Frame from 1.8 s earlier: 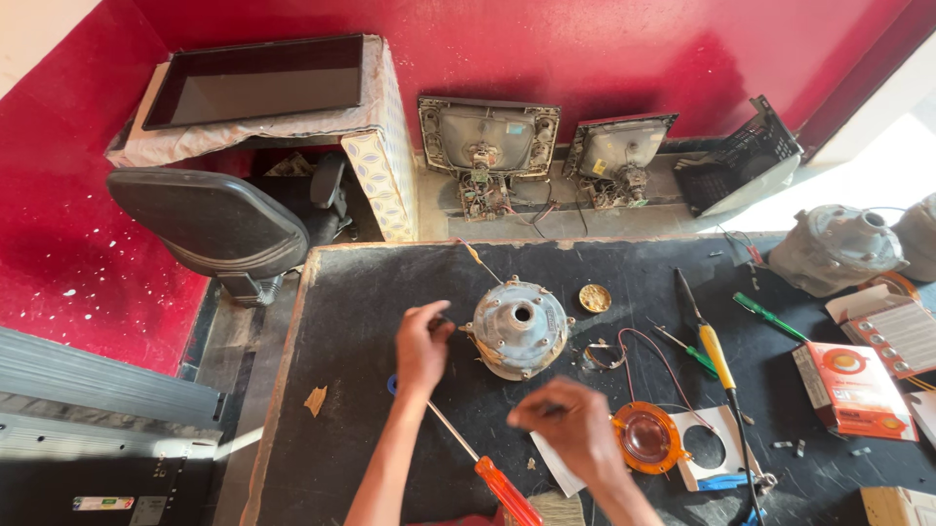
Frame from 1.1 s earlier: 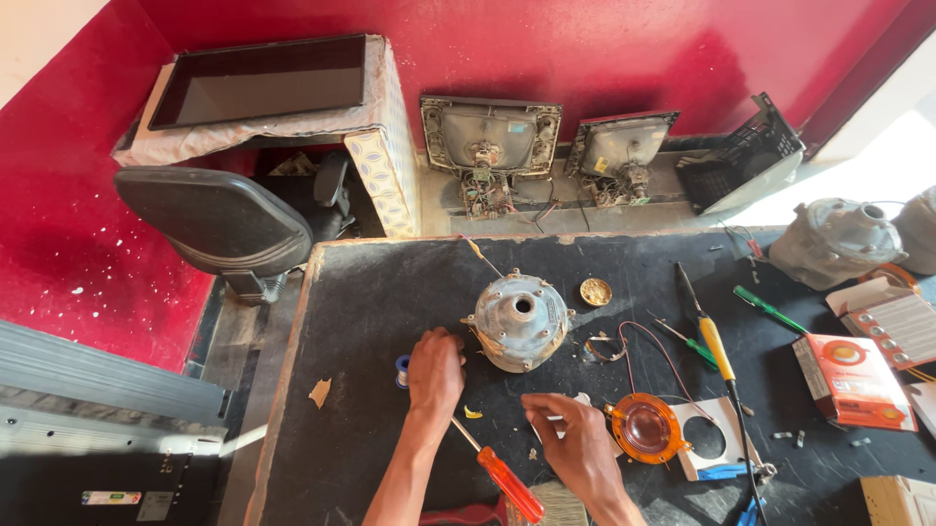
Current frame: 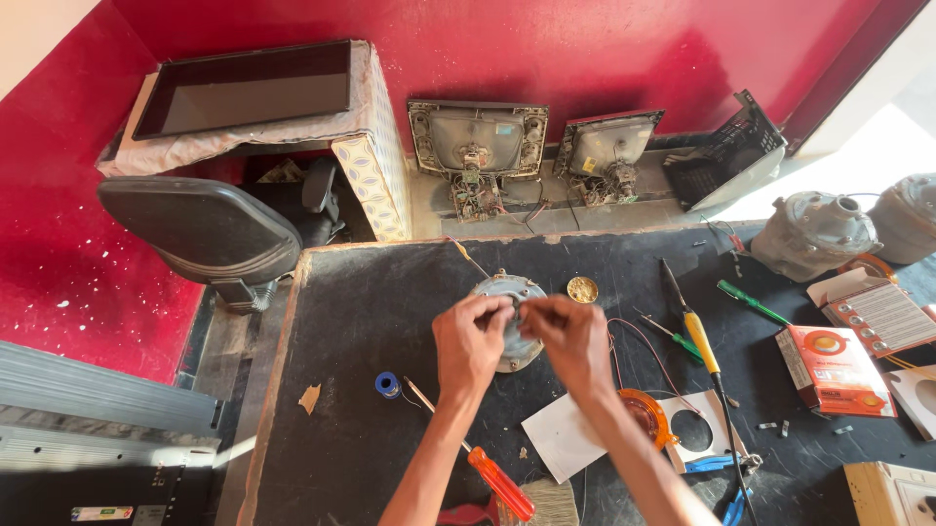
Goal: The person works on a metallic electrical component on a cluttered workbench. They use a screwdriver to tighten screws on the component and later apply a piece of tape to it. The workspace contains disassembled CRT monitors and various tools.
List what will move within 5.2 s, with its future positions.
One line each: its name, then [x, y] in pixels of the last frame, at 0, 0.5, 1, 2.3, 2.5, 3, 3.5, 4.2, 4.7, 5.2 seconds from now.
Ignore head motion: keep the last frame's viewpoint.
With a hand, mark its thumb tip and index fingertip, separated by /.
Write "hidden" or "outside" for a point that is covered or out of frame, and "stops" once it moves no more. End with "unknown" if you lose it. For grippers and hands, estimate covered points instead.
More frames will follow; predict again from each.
white square card: [563, 435] [563, 435] [563, 435] [557, 435] [564, 444] [564, 462] [588, 455] [589, 439] [544, 425] [540, 438]
small round mesh disc: [516, 304] [506, 298] [504, 297] hidden hidden hidden hidden [517, 430] hidden hidden
left hand: [510, 311]/[506, 302] [495, 318]/[495, 286] [498, 319]/[496, 290] [501, 435]/[509, 420] [507, 436]/[510, 406] [533, 425]/[538, 411] [564, 449]/[565, 421] [585, 434]/[582, 419] [543, 420]/[531, 384] [547, 414]/[542, 392]
right hand: [532, 313]/[526, 307] [514, 291]/[515, 286] [511, 292]/[506, 285] [561, 425]/[553, 380] [566, 418]/[562, 403] [590, 447]/[585, 437] [603, 437]/[610, 413] [603, 430]/[604, 421] outside outside

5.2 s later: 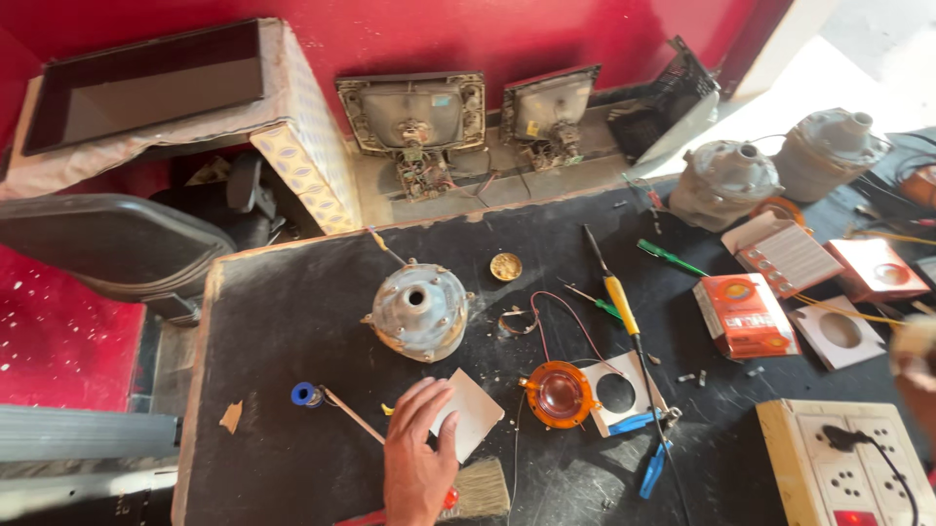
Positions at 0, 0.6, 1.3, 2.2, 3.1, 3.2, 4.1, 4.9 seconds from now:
roll of masking tape: [916, 358] [442, 412] [391, 429] [400, 429] [359, 445] [345, 427] [326, 305] [326, 312]
left hand: [453, 410]/[448, 387] [432, 399]/[444, 384] [426, 458]/[418, 435] [422, 459]/[418, 439] [405, 465]/[384, 385] [387, 437]/[377, 367] [369, 325]/[389, 297] [372, 331]/[385, 301]
right hand: [896, 367]/[903, 339] [500, 402]/[491, 370] [448, 417]/[448, 398] [475, 388]/[462, 392] [442, 383]/[449, 371] [441, 358]/[447, 347] [439, 313]/[430, 294] [409, 320]/[404, 284]

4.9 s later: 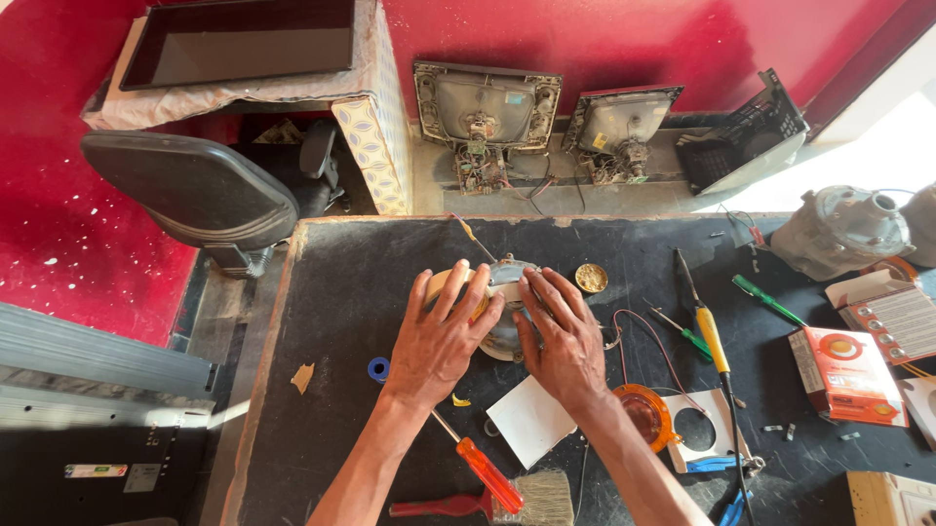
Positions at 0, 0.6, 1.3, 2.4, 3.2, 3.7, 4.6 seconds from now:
roll of masking tape: [455, 295] [457, 299] [452, 282] [459, 310] [445, 368] [459, 450] [441, 476]
left hand: [479, 321]/[498, 293] [479, 327]/[502, 292] [476, 313]/[495, 276] [495, 335]/[506, 308] [480, 380]/[492, 357] [505, 467]/[455, 412] [492, 505]/[487, 476]
right hand: [519, 317]/[523, 279] [532, 301]/[548, 262] [537, 296]/[536, 262] [524, 303]/[532, 280] [505, 348]/[498, 316] [507, 418]/[488, 408] [499, 469]/[513, 445]

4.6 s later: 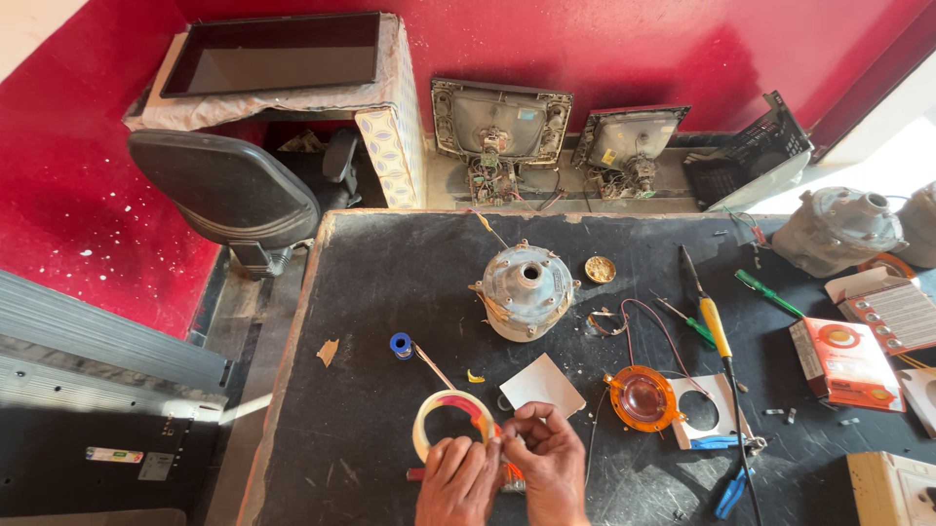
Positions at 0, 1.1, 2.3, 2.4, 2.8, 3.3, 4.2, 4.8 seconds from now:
roll of masking tape: [453, 427] [353, 417] stops
small piece of masking tape: [499, 430] [545, 342] [529, 339] [529, 339] [526, 345] [499, 339] [514, 272] [528, 288]
left hand: [498, 467]/[494, 438] [514, 353]/[507, 337] [526, 342]/[513, 307] [526, 343]/[513, 311] [528, 350]/[526, 336] [495, 332]/[497, 329] [510, 269]/[511, 264] [525, 291]/[523, 278]
right hand: [505, 437]/[519, 414] [554, 346]/[572, 325] [533, 356]/[529, 334] [532, 356]/[529, 338] [533, 352]/[527, 346] [509, 393]/[509, 361] [519, 397]/[512, 366] [538, 292]/[533, 280]

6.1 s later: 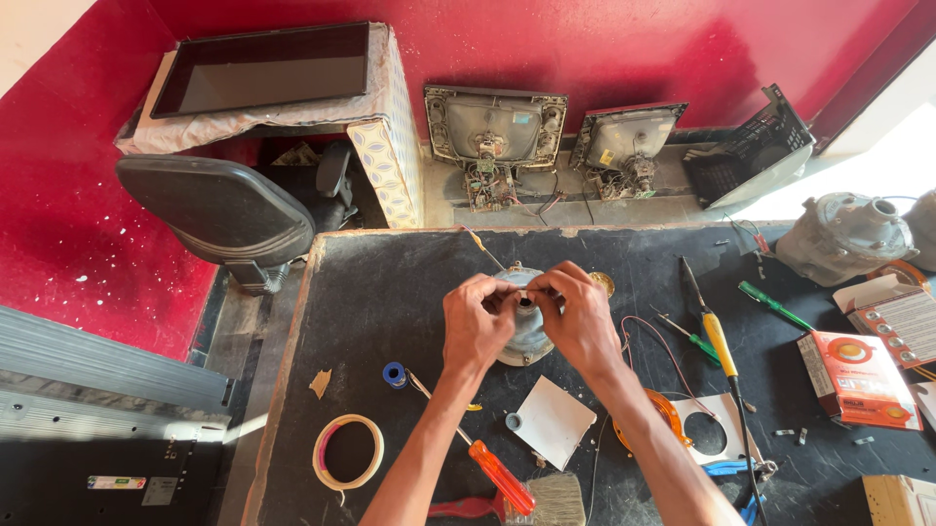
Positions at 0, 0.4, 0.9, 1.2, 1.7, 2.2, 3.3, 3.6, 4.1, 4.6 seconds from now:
small piece of masking tape: [522, 291] [523, 291] [526, 287] [528, 279] [528, 274] [524, 270] [529, 288] hidden hidden hidden
left hand: [516, 294]/[517, 289] [517, 294]/[516, 286] [523, 290]/[517, 287] [525, 285]/[521, 279] [528, 279]/[530, 272] [526, 284]/[522, 253] [524, 287]/[503, 210] [523, 288]/[513, 213] [522, 288]/[504, 213] [522, 285]/[502, 215]
right hand: [534, 293]/[531, 287] [531, 292]/[525, 282] [544, 290]/[527, 279] [543, 293]/[530, 272] [536, 286]/[531, 271] [536, 281]/[531, 263] [540, 291]/[536, 284] [537, 292]/[533, 280] [531, 296]/[535, 286] [538, 292]/[543, 280]

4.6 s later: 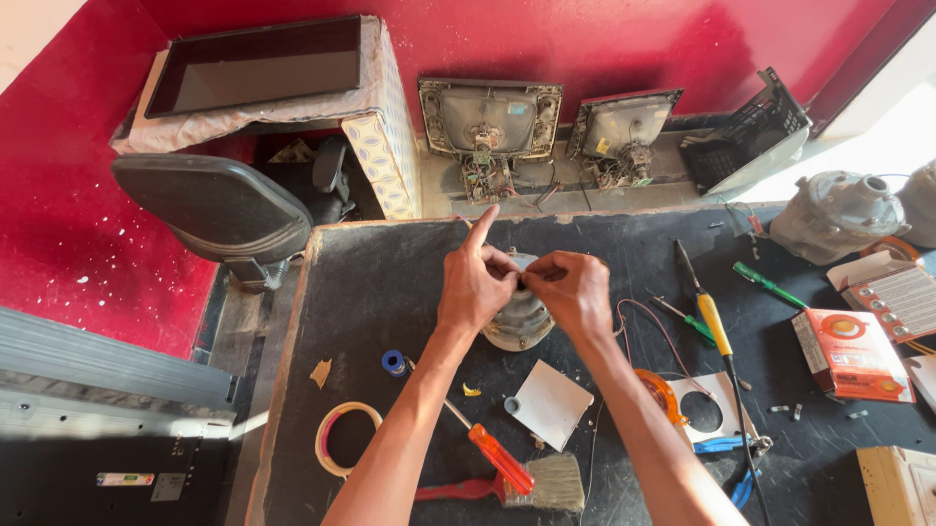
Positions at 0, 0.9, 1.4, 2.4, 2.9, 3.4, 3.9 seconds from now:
small round mesh disc: hidden [570, 328] [515, 283] stops
left hand: [514, 270]/[492, 201] [513, 274]/[517, 268] [499, 275]/[515, 266] [501, 275]/[517, 266] [505, 277]/[514, 265] [507, 278]/[513, 263] [507, 277]/[507, 254]
right hand: [531, 277]/[535, 265] [533, 310]/[539, 298] [523, 297]/[518, 284] [516, 295]/[516, 280] [525, 289]/[525, 272] [530, 280]/[524, 271] [524, 273]/[523, 272]

